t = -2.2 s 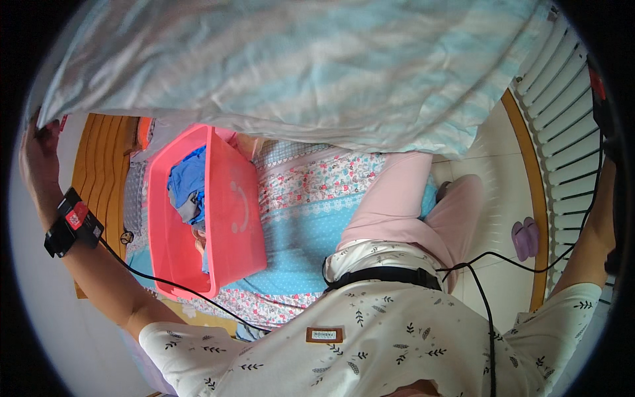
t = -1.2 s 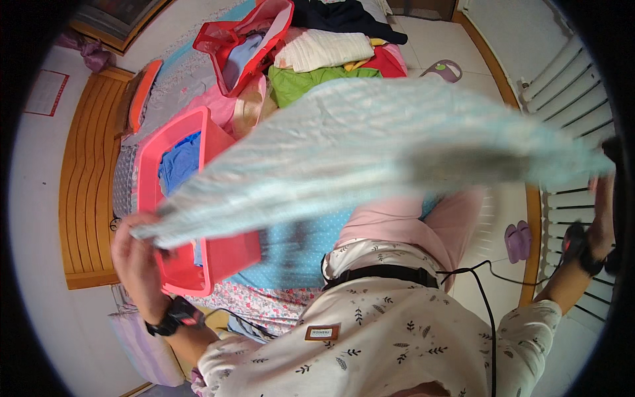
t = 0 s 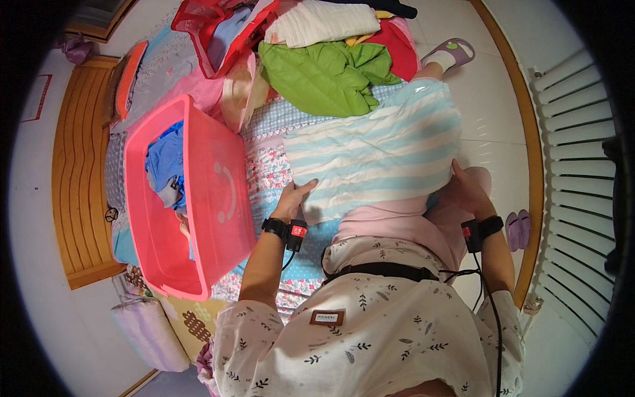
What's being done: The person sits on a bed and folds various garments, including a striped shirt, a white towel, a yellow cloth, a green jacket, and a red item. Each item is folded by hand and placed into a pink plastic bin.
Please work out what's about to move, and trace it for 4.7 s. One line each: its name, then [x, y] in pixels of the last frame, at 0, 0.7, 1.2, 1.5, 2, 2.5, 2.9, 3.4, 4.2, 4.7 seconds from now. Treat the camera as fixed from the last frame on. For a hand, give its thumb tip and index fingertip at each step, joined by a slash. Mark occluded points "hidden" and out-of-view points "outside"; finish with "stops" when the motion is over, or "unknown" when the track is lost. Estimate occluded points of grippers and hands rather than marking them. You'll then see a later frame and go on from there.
blue and white striped cloth: [375, 154] [360, 154] [341, 165] [251, 179] [97, 143] [171, 165] [165, 148] [174, 142] stops
white towel: [322, 23] [322, 23] [322, 23] [322, 23] [322, 23] [322, 23] [322, 23] [322, 23] [328, 18] [310, 10]
left hand: [313, 181]/[308, 178] [319, 174]/[319, 155] [332, 179]/[336, 165] [219, 182]/[224, 155] [62, 186]/[65, 168] [175, 176]/[154, 169] [201, 141]/[201, 131] [196, 91]/[194, 74] [302, 14]/[305, 16] [245, 20]/[260, 13]
right hand: [454, 161]/[438, 167] [388, 151]/[387, 126] [361, 215]/[348, 196] [426, 156]/[425, 148] [440, 154]/[439, 153] [440, 155]/[440, 153] [443, 165]/[442, 163] [411, 169]/[410, 167] [405, 159]/[405, 160] [407, 156]/[407, 158]

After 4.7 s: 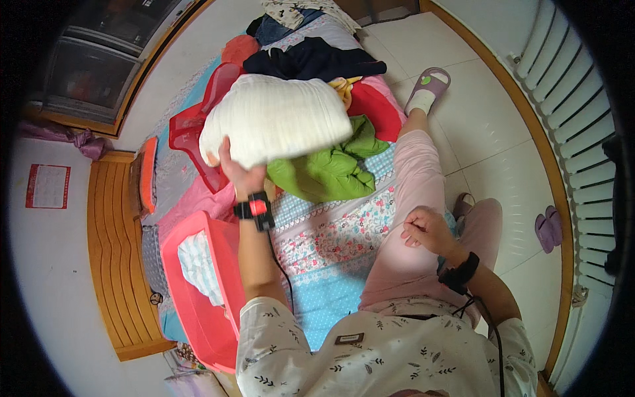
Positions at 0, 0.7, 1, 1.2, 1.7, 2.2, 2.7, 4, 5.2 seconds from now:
white towel: [276, 119] [334, 202] [331, 210] [333, 209] [336, 209] [327, 214] [338, 216] [199, 265] [195, 267]
left hand: [227, 140]/[239, 125] [291, 211]/[273, 201] [341, 181]/[352, 158] [332, 197]/[340, 183] [333, 181]/[344, 160] [306, 213]/[311, 204] [322, 205]/[325, 175] [209, 280]/[216, 299] [253, 184]/[246, 168]

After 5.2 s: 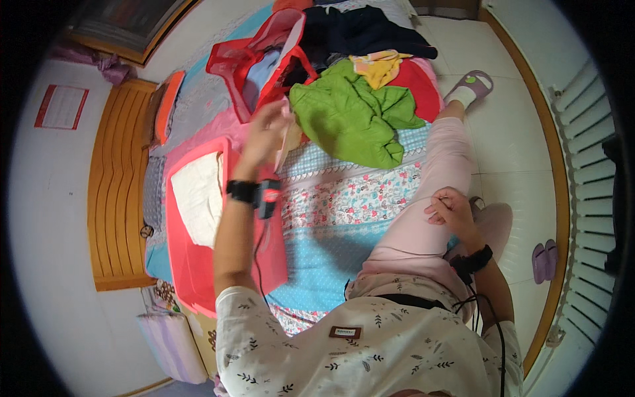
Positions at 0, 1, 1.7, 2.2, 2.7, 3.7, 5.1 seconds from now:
yellow cloth with pink spots: [378, 67] [378, 67] [381, 79] [380, 171] [422, 201] [421, 204] [482, 159]
green puffer jacket: [352, 114] [360, 145] [353, 141] stops
left hand: [287, 120]/[283, 105] [360, 113]/[351, 92] [374, 104]/[371, 91] [297, 180]/[284, 136] [353, 152]/[348, 129] [364, 174]/[356, 153] [345, 101]/[330, 66]
right hand: [435, 200]/[434, 200] [432, 203]/[432, 204] [432, 203]/[431, 204] [434, 201]/[438, 164] [484, 185]/[467, 170] [473, 190]/[477, 171] [587, 188]/[578, 164]

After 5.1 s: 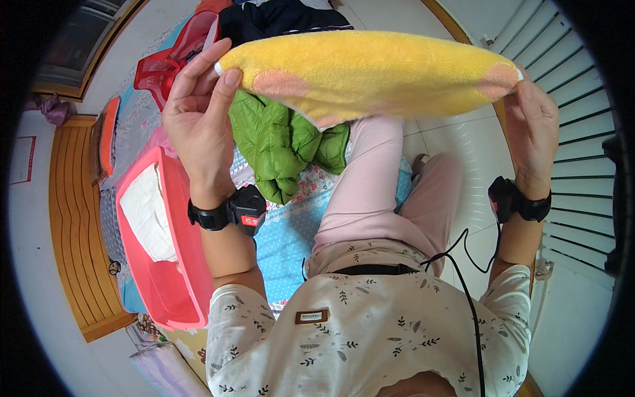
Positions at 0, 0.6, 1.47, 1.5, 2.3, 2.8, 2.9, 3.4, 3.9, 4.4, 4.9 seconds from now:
yellow cloth with pink spots: [367, 74] [376, 115] [373, 178] [375, 178] [350, 171] [108, 196] [112, 190] [145, 193] stops
green puffer jacket: [283, 139] [283, 139] [283, 139] [283, 139] [283, 139] [283, 139] [283, 139] [283, 139] [283, 139] [283, 115] [264, 110]
left hand: [236, 70]/[221, 45] [265, 125]/[259, 104] [367, 203]/[365, 164] [367, 199]/[361, 160] [310, 170]/[304, 144] [88, 198]/[85, 187] [85, 204]/[83, 195] [148, 186]/[138, 183] [154, 163]/[148, 155] [282, 158]/[275, 142] [184, 150]/[201, 124]
right hand: [518, 90]/[500, 70] [484, 141]/[494, 127] [421, 178]/[426, 160] [419, 179]/[423, 162] [415, 167]/[413, 147] [399, 168]/[396, 153] [399, 170]/[396, 156] [392, 172]/[388, 161] [395, 178]/[391, 172] [405, 184]/[401, 177] [379, 184]/[373, 170]

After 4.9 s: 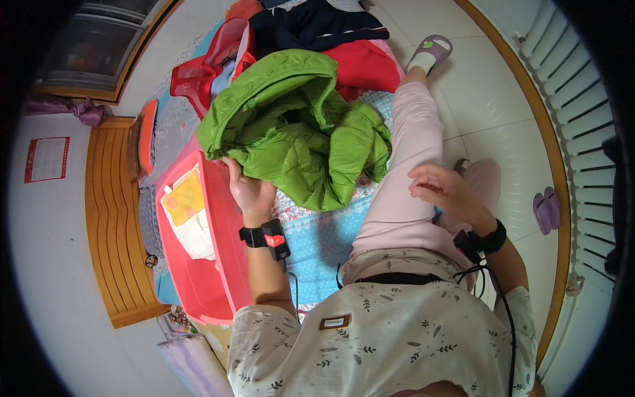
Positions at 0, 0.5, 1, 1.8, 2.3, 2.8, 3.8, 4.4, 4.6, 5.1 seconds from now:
green puffer jacket: [298, 129] [363, 131] [359, 185] [388, 61] [365, 185] [358, 179] [346, 192] stops
left hand: [224, 157]/[240, 132] [352, 211]/[363, 175] [336, 158]/[318, 114] [247, 101]/[236, 109] [316, 224]/[311, 209] [358, 234]/[367, 216] [376, 190]/[376, 163] [304, 167]/[288, 152] [302, 157]/[285, 148] [304, 156]/[295, 154]
right hand: [417, 193]/[412, 178] [385, 202]/[386, 159] [406, 262]/[391, 254] [541, 108]/[542, 76] [429, 273]/[431, 256] [415, 240]/[406, 213] [373, 156]/[359, 140] [377, 149]/[369, 130] [378, 154]/[376, 147] [378, 134]/[373, 123]

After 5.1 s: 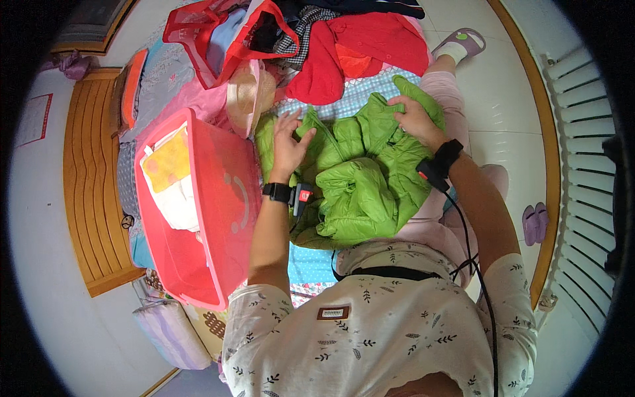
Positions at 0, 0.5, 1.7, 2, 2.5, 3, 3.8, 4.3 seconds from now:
green puffer jacket: [352, 169] [373, 176] [374, 172] [369, 172] [374, 185] [386, 190] stops
left hand: [310, 126]/[300, 122] [352, 148]/[352, 134] [359, 171]/[354, 159] [349, 169]/[343, 155] [344, 163]/[333, 145] [366, 179]/[359, 159] [372, 189]/[365, 167] [369, 158]/[365, 153]
right hand: [394, 115]/[390, 102] [401, 148]/[392, 137] [397, 108]/[387, 89] [375, 106]/[372, 97] [380, 157]/[377, 156] [386, 185]/[392, 179] [390, 175]/[391, 174] [385, 139]/[385, 143]

